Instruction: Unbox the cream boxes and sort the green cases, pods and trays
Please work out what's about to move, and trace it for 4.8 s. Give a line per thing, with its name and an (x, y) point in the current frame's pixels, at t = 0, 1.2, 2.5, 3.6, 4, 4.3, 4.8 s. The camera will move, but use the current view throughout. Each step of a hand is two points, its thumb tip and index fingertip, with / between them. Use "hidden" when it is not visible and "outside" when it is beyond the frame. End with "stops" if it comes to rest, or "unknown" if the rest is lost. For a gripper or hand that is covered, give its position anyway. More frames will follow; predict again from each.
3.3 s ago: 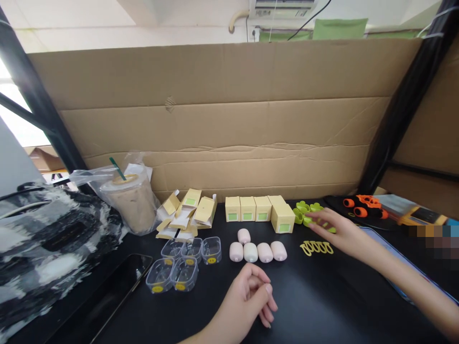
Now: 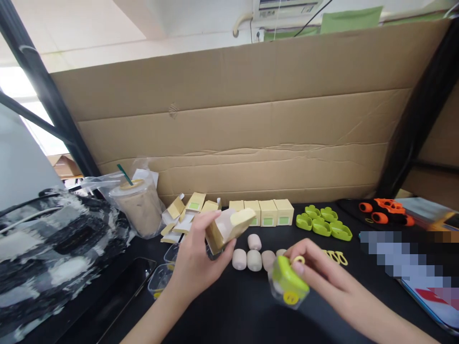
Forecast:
cream box with green label: (226, 230) (257, 256) (257, 278) (188, 198) (188, 197) (186, 197) (189, 203)
green case lid: (290, 276) (287, 313) stops
clear tray with yellow sticker: (284, 293) (287, 331) stops
yellow loop strap: (298, 261) hidden hidden (288, 303) stops
left hand: (225, 240)/(219, 215) (248, 246)/(244, 246) (262, 259)/(246, 245) (179, 212)/(185, 194) (185, 210)/(183, 198) (184, 210)/(179, 200) (191, 210)/(184, 195)
right hand: (296, 262)/(293, 272) (302, 296)/(290, 299) (295, 329)/(269, 312) (300, 271)/(290, 265) (302, 276)/(286, 267) (302, 277)/(286, 268) (299, 284)/(282, 275)

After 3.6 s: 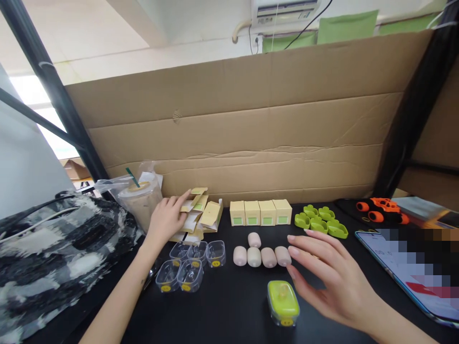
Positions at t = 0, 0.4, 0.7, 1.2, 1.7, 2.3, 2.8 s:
green case lid: (283, 297) (283, 297) (283, 297) (283, 297) (282, 296) (270, 287) (284, 254)
clear tray with yellow sticker: (283, 316) (283, 316) (283, 316) (283, 316) (283, 316) (272, 302) (212, 275)
yellow loop strap: (283, 290) (283, 290) (283, 290) (283, 290) (283, 289) (273, 280) (295, 245)
left hand: (184, 211)/(189, 194) (189, 210)/(187, 198) (188, 209)/(183, 200) (195, 209)/(188, 196) outside/(276, 278) (277, 324)/(270, 277) (274, 325)/(263, 260)
right hand: (295, 262)/(285, 256) (296, 267)/(282, 258) (296, 268)/(282, 259) (294, 274)/(279, 266) (289, 308)/(286, 299) (272, 284)/(269, 287) (293, 249)/(288, 250)

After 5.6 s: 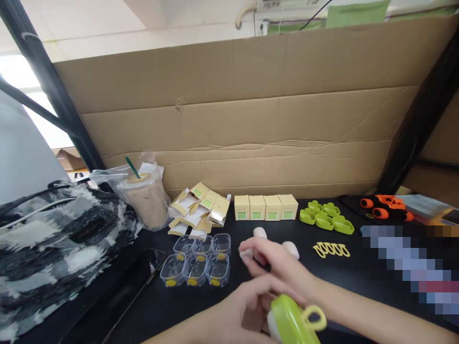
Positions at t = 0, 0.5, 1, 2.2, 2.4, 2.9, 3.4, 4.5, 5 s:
green case lid: (293, 321) (281, 257) (284, 270) (285, 266) (289, 266) (302, 233) (302, 234) (276, 274) (283, 289)
white pod: (275, 325) (276, 265) (282, 281) (278, 272) (282, 274) (254, 214) (247, 231) stops
yellow loop strap: (313, 318) (287, 244) (287, 254) (290, 255) hidden hidden hidden (287, 268) (294, 282)
left hand: outside/(296, 287) (293, 268)/(270, 258) (294, 284)/(275, 272) (293, 277)/(280, 268) (298, 280)/(282, 263) (260, 221)/(253, 214) (253, 235)/(248, 233) (291, 279)/(287, 279) (294, 296)/(280, 296)
right hand: (247, 257)/(240, 251) (296, 275)/(287, 254) (307, 285)/(287, 269) (295, 284)/(293, 269) (299, 284)/(300, 272) (311, 236)/(301, 222) (313, 236)/(302, 223) (288, 278)/(284, 278) (289, 281)/(297, 300)

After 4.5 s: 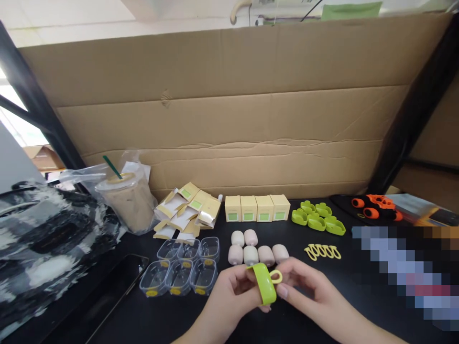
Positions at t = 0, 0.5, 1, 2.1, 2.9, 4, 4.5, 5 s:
green case lid: (264, 284) (271, 300) (279, 321) (287, 309) (350, 214) (297, 193) (290, 195) (291, 197)
yellow loop strap: (275, 277) (283, 292) (289, 310) (301, 305) (301, 241) (304, 256) stops
left hand: (279, 291)/(276, 289) (282, 308)/(268, 306) (289, 326)/(274, 327) (296, 307)/(288, 307) (309, 236)/(304, 237) (287, 328)/(280, 327) unknown
right hand: (276, 288)/(272, 287) (277, 292)/(285, 311) (285, 320)/(298, 327) (293, 321)/(267, 285) (342, 218)/(345, 199) (293, 188)/(292, 183) (284, 196)/(281, 192) (278, 201)/(274, 194)

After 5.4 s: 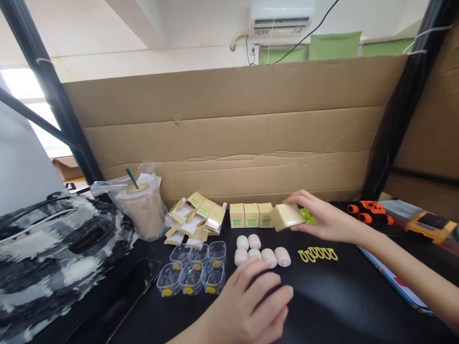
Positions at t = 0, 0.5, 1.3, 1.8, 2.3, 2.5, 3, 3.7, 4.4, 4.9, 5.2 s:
cream box with green label: (287, 217) (276, 271) (275, 273) (267, 276) (266, 269) (265, 266) (259, 250) (246, 216) (263, 241) stops
green-lidded clear case with loop: hidden hidden hidden hidden (272, 275) (274, 277) (281, 281) (286, 275) (285, 288) stops
left hand: (282, 307)/(291, 296) (265, 291)/(272, 260) (265, 294)/(276, 265) (264, 298)/(267, 255) (265, 300)/(268, 305) (258, 298)/(270, 305) (255, 280)/(274, 263) (238, 219)/(223, 205) (258, 243)/(248, 239) (256, 239)/(252, 238) (260, 243)/(251, 242)
right hand: (292, 224)/(284, 206) (287, 279)/(275, 257) (288, 281)/(277, 260) (303, 308)/(299, 298) (288, 296)/(283, 289) (288, 278)/(291, 278) (298, 300)/(292, 301) (291, 267)/(295, 272) (292, 275)/(275, 273) (299, 274)/(284, 274) (295, 267)/(281, 265)

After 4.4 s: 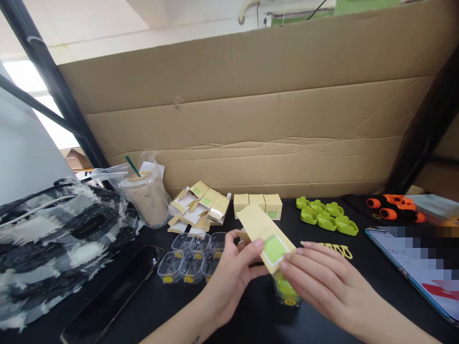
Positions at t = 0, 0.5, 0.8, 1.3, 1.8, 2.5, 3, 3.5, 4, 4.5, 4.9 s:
cream box with green label: (265, 239) (266, 241) (266, 239) (268, 242) (269, 242) (268, 243) (264, 246) (272, 267) (292, 243) (202, 160) (181, 187)
left hand: (261, 238)/(250, 233) (259, 234)/(254, 232) (263, 238)/(254, 236) (264, 240)/(255, 236) (265, 243)/(257, 239) (257, 236)/(264, 236) (256, 233)/(250, 228) (276, 255)/(248, 232) (297, 303)/(306, 265) (190, 189)/(195, 178) (175, 196)/(177, 190)
right hand: (298, 276)/(278, 272) (306, 274)/(289, 274) (303, 268)/(286, 264) (309, 276)/(292, 271) (322, 285)/(297, 279) (321, 284)/(295, 282) (308, 274)/(276, 265) (302, 304)/(281, 303) (326, 277)/(295, 262) (327, 265)/(322, 273) (315, 268)/(301, 265)

